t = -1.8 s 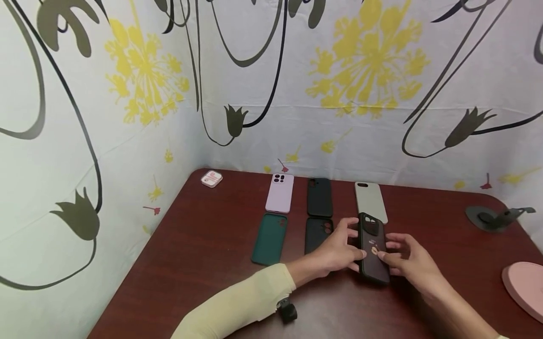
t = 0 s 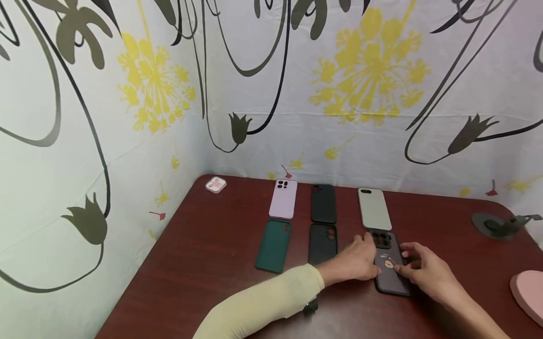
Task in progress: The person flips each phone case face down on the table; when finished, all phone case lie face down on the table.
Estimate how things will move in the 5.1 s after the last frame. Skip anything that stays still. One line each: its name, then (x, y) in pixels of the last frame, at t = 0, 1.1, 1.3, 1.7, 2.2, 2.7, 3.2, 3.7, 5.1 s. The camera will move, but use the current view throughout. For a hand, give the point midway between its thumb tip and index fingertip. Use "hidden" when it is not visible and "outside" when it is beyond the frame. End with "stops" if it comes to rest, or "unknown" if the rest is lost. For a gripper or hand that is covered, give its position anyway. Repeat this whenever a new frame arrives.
plain black phone case: (322, 245) (322, 245) (322, 245) (322, 245) (322, 251) stops
left hand: (381, 250) (344, 227) (327, 230) (316, 237) (317, 246) (320, 248) (323, 249) (328, 249) (331, 248)
right hand: (402, 255) (386, 242) (374, 247) (352, 255) (342, 256) (340, 255) (342, 254) (349, 252) (343, 241)

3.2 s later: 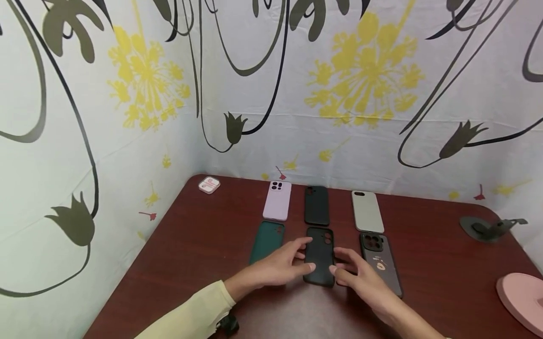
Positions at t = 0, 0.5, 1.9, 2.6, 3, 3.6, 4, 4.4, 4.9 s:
right hand: (336, 257) (343, 254) (338, 243) (322, 254) (320, 262) (332, 251) (334, 257) (334, 259) (333, 261)

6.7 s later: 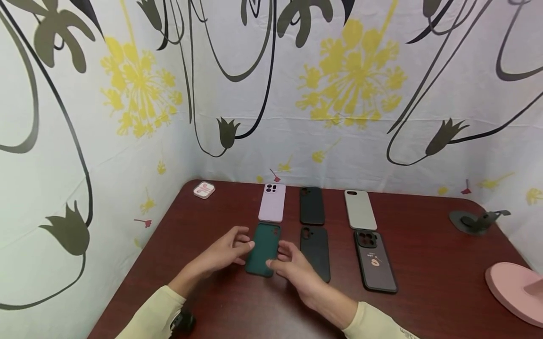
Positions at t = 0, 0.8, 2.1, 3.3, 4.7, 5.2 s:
left hand: (256, 236) (260, 238) (274, 245) (278, 245) (259, 247) (259, 249)
right hand: (278, 251) (279, 247) (291, 243) (287, 243) (281, 246) (279, 248)

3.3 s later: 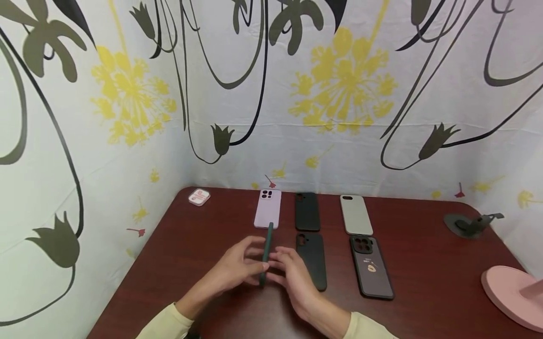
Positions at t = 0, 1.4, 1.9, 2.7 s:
left hand: (273, 252) (254, 254) (254, 255) (255, 259)

